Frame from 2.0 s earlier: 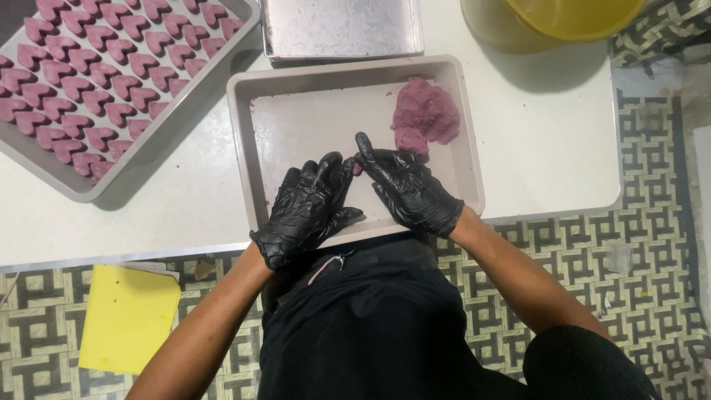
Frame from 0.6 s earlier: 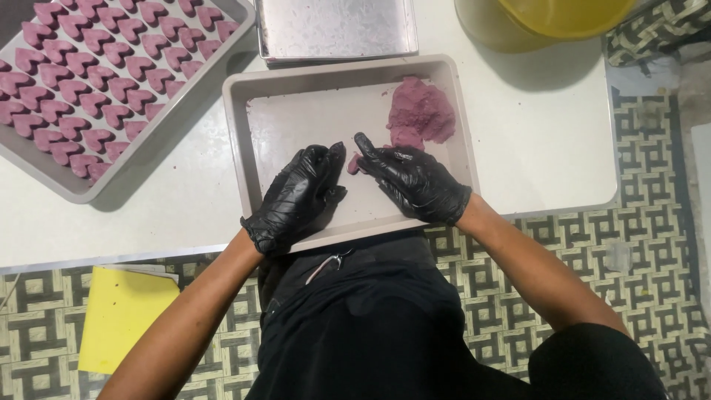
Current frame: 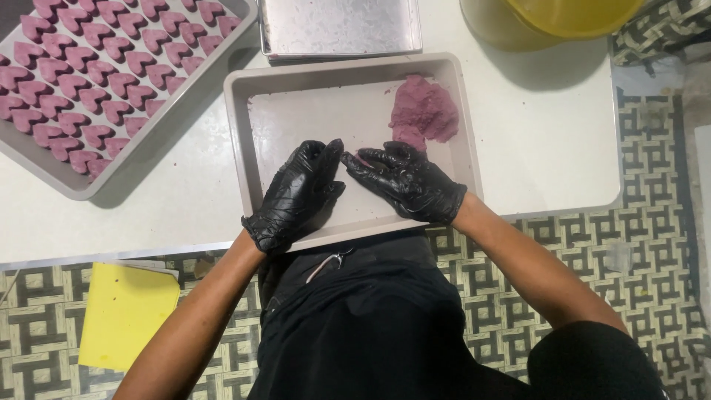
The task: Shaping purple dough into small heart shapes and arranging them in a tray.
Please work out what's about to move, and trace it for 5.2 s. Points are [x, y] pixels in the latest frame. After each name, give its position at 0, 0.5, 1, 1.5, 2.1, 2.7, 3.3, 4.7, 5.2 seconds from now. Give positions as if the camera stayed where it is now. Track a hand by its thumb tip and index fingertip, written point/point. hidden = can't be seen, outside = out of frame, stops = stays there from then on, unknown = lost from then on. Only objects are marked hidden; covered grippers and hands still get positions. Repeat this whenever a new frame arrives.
heart-shaped metal cutter: hidden hidden hidden hidden [360, 166] [359, 164] [359, 165] [325, 101] [314, 99]
left hand: [339, 186]/[339, 145] [342, 189]/[343, 147] [344, 192]/[347, 147] [343, 192]/[344, 150] [350, 181]/[356, 144] [359, 178]/[361, 161] [356, 175]/[355, 158] [328, 98]/[322, 83] [309, 89]/[304, 75]
right hand: [374, 184]/[348, 168] [368, 175]/[348, 162] [368, 176]/[356, 161] [360, 174]/[341, 160] [363, 178]/[370, 137] [366, 168]/[379, 117] [369, 171]/[380, 118] [362, 161]/[359, 126] [359, 180]/[352, 153]

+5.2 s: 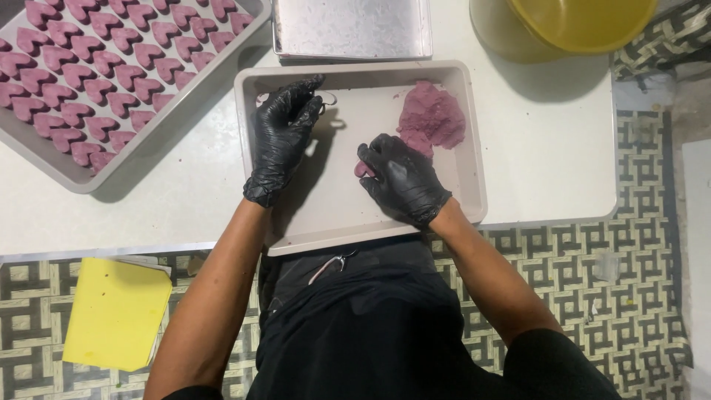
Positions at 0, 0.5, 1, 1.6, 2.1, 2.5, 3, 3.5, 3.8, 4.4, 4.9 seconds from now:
small purple dough heart: [363, 170] [363, 170] [336, 31] [284, 41] [288, 45] stops
heart-shaped metal cutter: [327, 101] [328, 99] hidden hidden [335, 122] [344, 143] [354, 152] stops
left hand: [322, 92]/[317, 77] [327, 99]/[330, 87] [341, 126]/[329, 127] [339, 109]/[316, 128] [333, 114]/[338, 118] [344, 140]/[341, 132] [352, 150]/[355, 134] [346, 159]/[357, 146] stops
right hand: [365, 183]/[359, 157] [361, 182]/[359, 174] [327, 36]/[324, 26] [280, 38]/[280, 36] [283, 15]/[279, 6] [371, 87]/[372, 71] [409, 151]/[408, 141] [401, 167]/[393, 146] [386, 172]/[389, 158] [436, 151]/[433, 136] [427, 156]/[429, 139]

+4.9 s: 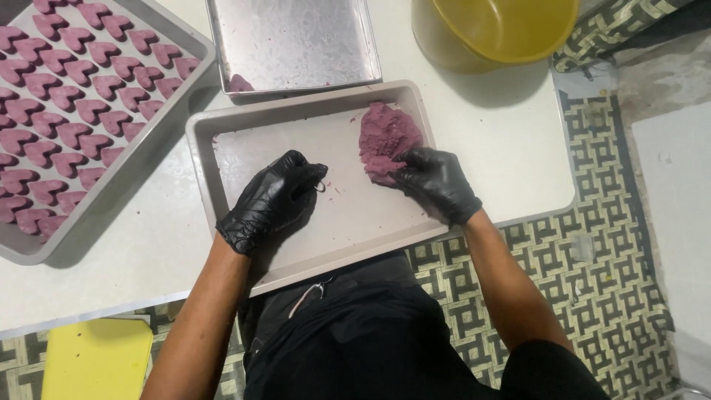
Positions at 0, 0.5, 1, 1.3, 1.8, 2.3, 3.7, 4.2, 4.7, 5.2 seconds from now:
small purple dough heart: hidden [391, 165] [371, 168] [333, 178] [322, 189] [321, 191] [318, 186] [326, 185] stops
left hand: [313, 191]/[319, 176] [311, 193]/[318, 176] [314, 198]/[319, 177] [315, 199]/[317, 184] [311, 198]/[308, 196] [309, 196]/[310, 199] [312, 195]/[311, 181] [317, 198]/[319, 195] [317, 196]/[318, 191] [323, 187]/[316, 188]
right hand: [386, 178]/[386, 161] [398, 175]/[396, 168] [370, 189]/[358, 168] [325, 188]/[320, 162] [320, 186]/[316, 174] [328, 191]/[318, 185] [323, 164]/[307, 147] [324, 187]/[315, 159] [332, 174]/[317, 156] [333, 168]/[329, 165]

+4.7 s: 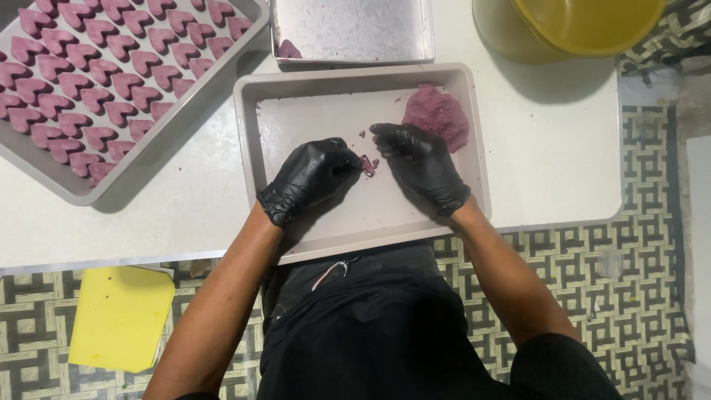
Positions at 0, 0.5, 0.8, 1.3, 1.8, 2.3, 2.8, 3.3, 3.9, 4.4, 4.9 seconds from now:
left hand: [356, 174]/[358, 170] [364, 166]/[357, 166] [356, 177]/[351, 163] [353, 177]/[353, 165] [355, 176]/[354, 165] [354, 173]/[354, 165] [356, 173]/[354, 164] [360, 173]/[356, 160] [352, 180]/[355, 158] [364, 179]/[365, 154] [362, 178]/[366, 155]
right hand: [377, 153]/[365, 133] [376, 148]/[372, 144] [359, 141]/[358, 135] [378, 164]/[380, 161] [364, 168]/[361, 162] [365, 159]/[360, 160] [377, 159]/[369, 155] [362, 156]/[368, 162] [360, 172]/[368, 161] [422, 173]/[434, 146] [430, 159]/[443, 141]

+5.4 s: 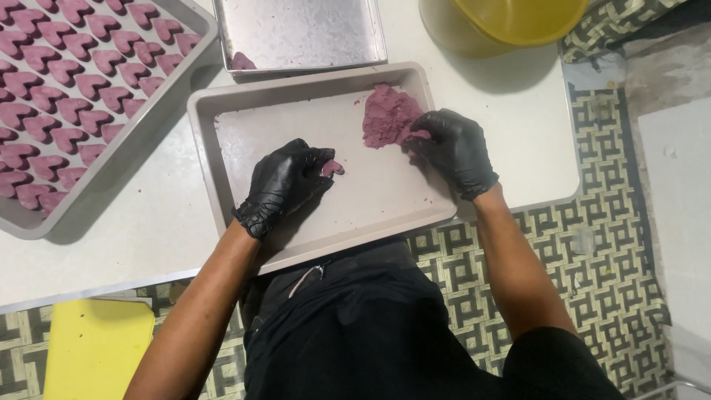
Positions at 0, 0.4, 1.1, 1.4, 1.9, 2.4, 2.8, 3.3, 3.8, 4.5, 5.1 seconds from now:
left hand: [330, 178]/[331, 159] [329, 179]/[331, 158] [326, 181]/[329, 157] [326, 181]/[330, 158] [326, 180]/[333, 159] [325, 179]/[331, 163] [327, 177]/[331, 167] [325, 178]/[329, 169] [325, 175]/[330, 169] [319, 176]/[316, 158] [252, 123]/[248, 93]
right hand: [403, 141]/[405, 130] [404, 136]/[405, 122] [343, 172]/[336, 158] [332, 171]/[327, 161] [336, 172]/[330, 167] [343, 178]/[337, 165] [337, 173]/[332, 161] [331, 168]/[334, 171] [349, 181]/[338, 172] [331, 175]/[320, 163] [318, 183]/[307, 179]

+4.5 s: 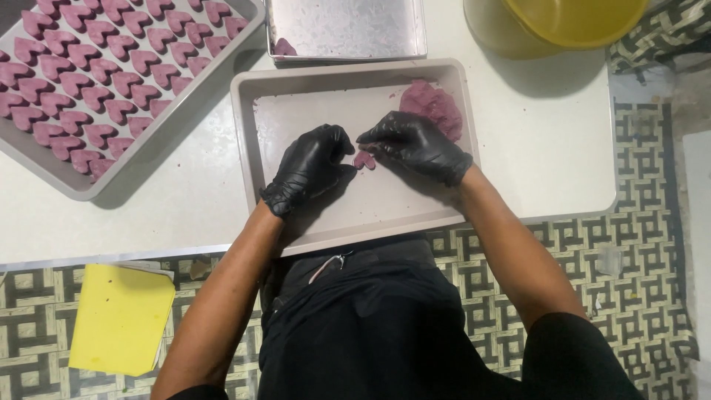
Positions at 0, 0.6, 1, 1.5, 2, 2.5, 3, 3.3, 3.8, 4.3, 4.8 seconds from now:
left hand: [349, 167]/[348, 149] [291, 108]/[291, 79] [319, 129]/[325, 105] [359, 199]/[360, 146] [372, 203]/[370, 145] [376, 207]/[358, 143] [357, 203]/[339, 145] [356, 202]/[343, 143] [354, 198]/[351, 147] [355, 178]/[355, 175] [346, 176]/[346, 165]
right hand: [365, 164]/[355, 152] [349, 173]/[339, 167] [346, 163]/[339, 155] [379, 150]/[370, 139] [380, 154]/[373, 141] [371, 174]/[363, 155] [382, 170]/[366, 151] [388, 171]/[367, 152] [395, 164]/[366, 143] [366, 170]/[365, 150] [395, 152]/[395, 141]

